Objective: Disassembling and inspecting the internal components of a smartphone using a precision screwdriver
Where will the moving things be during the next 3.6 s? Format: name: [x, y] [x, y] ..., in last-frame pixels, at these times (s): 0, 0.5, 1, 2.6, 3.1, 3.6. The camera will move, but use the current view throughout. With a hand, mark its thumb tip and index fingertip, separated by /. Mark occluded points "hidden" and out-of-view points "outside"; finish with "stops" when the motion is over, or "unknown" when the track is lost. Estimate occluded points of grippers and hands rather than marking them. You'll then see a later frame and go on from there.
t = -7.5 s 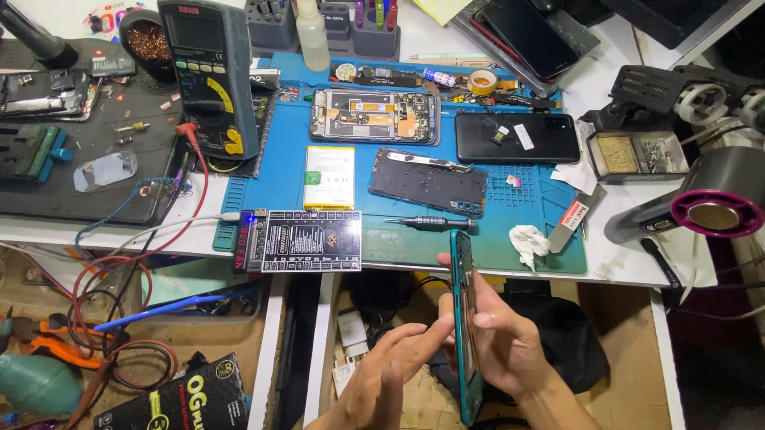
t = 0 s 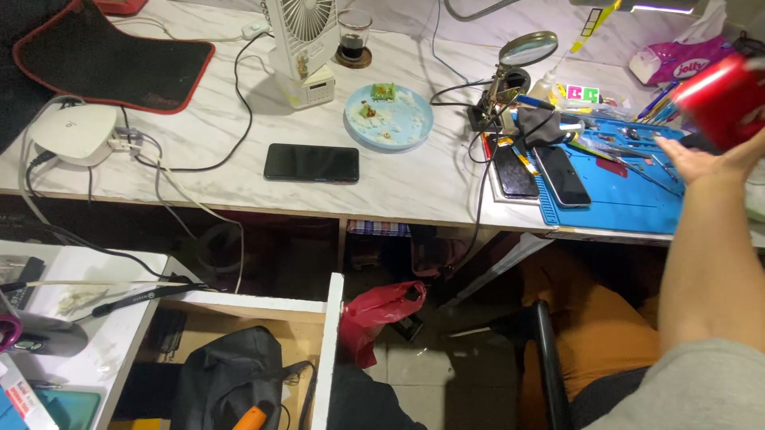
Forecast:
red tape dispenser: [726, 103] [643, 168] hidden outside outside outside
right hand: outside/[720, 142] [666, 138]/[639, 142] unknown

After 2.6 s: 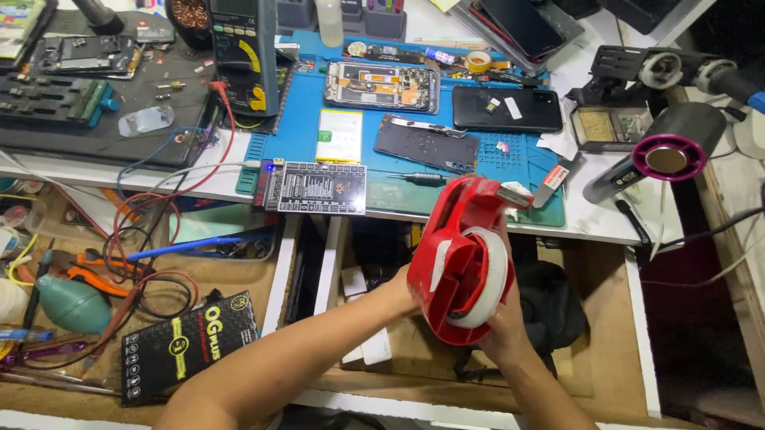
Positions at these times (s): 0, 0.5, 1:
red tape dispenser: [464, 263] [434, 277] [366, 289]
left hand: [430, 309]/[434, 302] [362, 289]/[376, 285] [371, 350]/[292, 261]
right hand: [483, 313]/[502, 216] [447, 324]/[470, 224] [466, 267]/[408, 253]

